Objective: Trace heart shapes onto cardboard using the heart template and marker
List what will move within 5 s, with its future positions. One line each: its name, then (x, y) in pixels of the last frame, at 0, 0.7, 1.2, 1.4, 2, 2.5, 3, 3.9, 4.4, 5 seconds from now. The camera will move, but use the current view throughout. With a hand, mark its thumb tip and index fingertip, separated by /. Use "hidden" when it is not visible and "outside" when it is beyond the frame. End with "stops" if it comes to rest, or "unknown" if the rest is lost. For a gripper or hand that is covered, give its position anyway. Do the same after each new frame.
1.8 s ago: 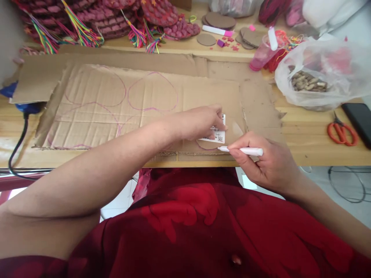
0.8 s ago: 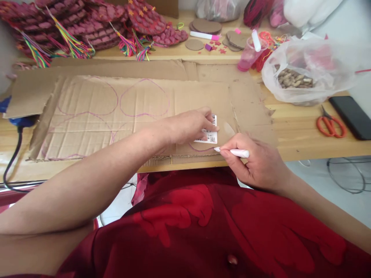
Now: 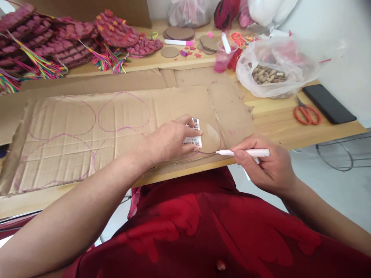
cardboard heart template with white label: (194, 137) (195, 136) (195, 136) (196, 136) (196, 137) (195, 134) (197, 138) (192, 96) (190, 98) (190, 99)
white marker pen: (243, 153) (239, 154) (246, 140) (245, 139) (247, 143) (242, 123) (230, 126) (223, 88) (218, 92) (215, 94)
left hand: (197, 146)/(201, 137) (197, 146)/(201, 137) (196, 146)/(201, 136) (196, 146)/(201, 135) (196, 147)/(201, 135) (193, 149)/(193, 118) (189, 160)/(194, 116) (187, 114)/(184, 71) (186, 115)/(183, 80) (181, 112)/(180, 83)
right hand: (235, 150)/(234, 155) (233, 154)/(232, 157) (239, 139)/(238, 143) (239, 138)/(237, 143) (238, 142)/(236, 146) (234, 132)/(230, 126) (221, 138)/(218, 131) (213, 104)/(212, 92) (210, 109)/(209, 95) (208, 110)/(205, 97)

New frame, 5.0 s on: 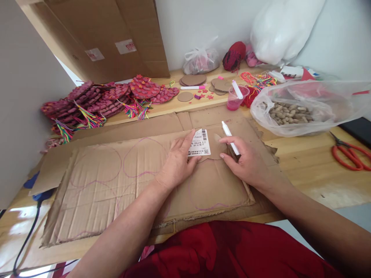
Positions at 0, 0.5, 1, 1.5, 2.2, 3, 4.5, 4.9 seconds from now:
white marker pen: (231, 139) (231, 138) (231, 139) (229, 137) (202, 120) (200, 119) (222, 129) (223, 129)
left hand: (197, 155)/(195, 130) (196, 156)/(197, 130) (197, 156)/(202, 145) (198, 156)/(203, 145) (195, 157)/(207, 150) (204, 161)/(206, 149) (178, 140)/(187, 131) (168, 133)/(175, 124)
right hand: (224, 154)/(221, 142) (224, 154)/(221, 142) (225, 154)/(221, 143) (225, 147)/(218, 140) (203, 127)/(202, 131) (197, 126)/(200, 130) (213, 154)/(211, 130) (213, 153)/(210, 131)

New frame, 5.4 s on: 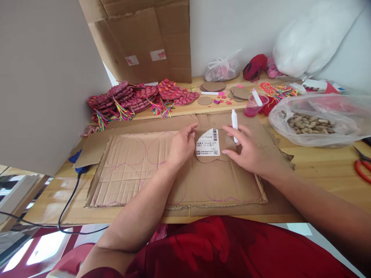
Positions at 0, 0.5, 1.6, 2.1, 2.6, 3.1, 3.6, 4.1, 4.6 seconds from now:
cardboard heart template with white label: (215, 144) (210, 151) (209, 150) (208, 147) (205, 148) stops
white marker pen: (235, 127) (230, 121) (231, 129) (228, 134) (224, 133) (228, 127) (230, 129) (228, 130) (227, 131)
left hand: (193, 134)/(197, 124) (207, 156)/(203, 126) (209, 154)/(192, 121) (198, 157)/(192, 154) (182, 167)/(189, 156) (191, 170)/(198, 160) (195, 170)/(203, 160) (194, 169)/(204, 161) (183, 156)/(188, 138)
right hand: (224, 148)/(222, 128) (219, 140)/(216, 123) (219, 141)/(218, 125) (218, 138)/(217, 137) (213, 141)/(212, 138) (221, 137)/(217, 132) (222, 140)/(217, 133) (220, 142)/(215, 135) (220, 144)/(215, 135)

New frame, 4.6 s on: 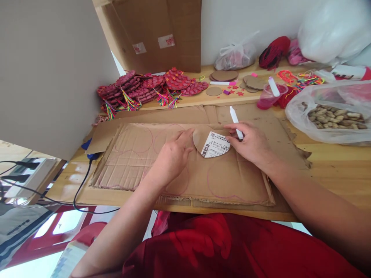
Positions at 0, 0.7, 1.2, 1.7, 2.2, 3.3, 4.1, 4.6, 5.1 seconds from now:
cardboard heart template with white label: (212, 142) (212, 143) (210, 148) (208, 157) (210, 156) stops
white marker pen: (237, 124) (235, 124) (233, 128) (230, 134) (230, 135) (230, 135) (228, 137) (228, 137) (233, 133)
left hand: (188, 147)/(194, 130) (192, 137)/(200, 127) (189, 134)/(196, 127) (198, 168)/(205, 141) (196, 165)/(206, 146) (188, 149)/(200, 132) (190, 153)/(196, 128) (193, 158)/(198, 129) (193, 157)/(200, 144)
right hand: (228, 137)/(223, 128) (227, 138)/(222, 129) (226, 142)/(221, 133) (225, 148)/(219, 141) (223, 150)/(218, 144) (223, 152)/(220, 140) (222, 153)/(218, 143) (223, 152)/(217, 142) (222, 151)/(220, 138)

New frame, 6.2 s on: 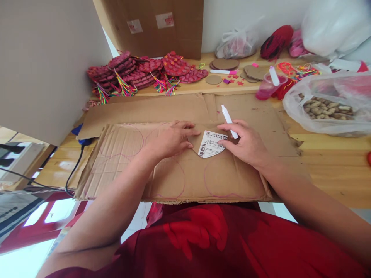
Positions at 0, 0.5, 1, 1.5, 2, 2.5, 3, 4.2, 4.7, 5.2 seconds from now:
left hand: (191, 144)/(199, 133) (191, 144)/(199, 133) (187, 138)/(198, 130) (178, 127)/(190, 124) (188, 138)/(203, 137) (192, 144)/(202, 143) (187, 137)/(199, 134) (199, 153)/(202, 135) (201, 153)/(202, 132) (192, 124)/(192, 121)

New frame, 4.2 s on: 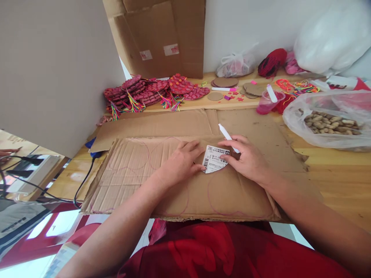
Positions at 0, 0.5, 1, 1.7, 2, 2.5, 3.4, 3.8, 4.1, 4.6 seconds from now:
left hand: (202, 167)/(205, 149) (204, 166)/(204, 145) (195, 138)/(195, 135) (201, 139)/(203, 141) (201, 137)/(203, 139) (198, 160)/(195, 138) (201, 173)/(201, 132) (201, 170)/(199, 132) (201, 170)/(203, 140) (204, 173)/(209, 158)

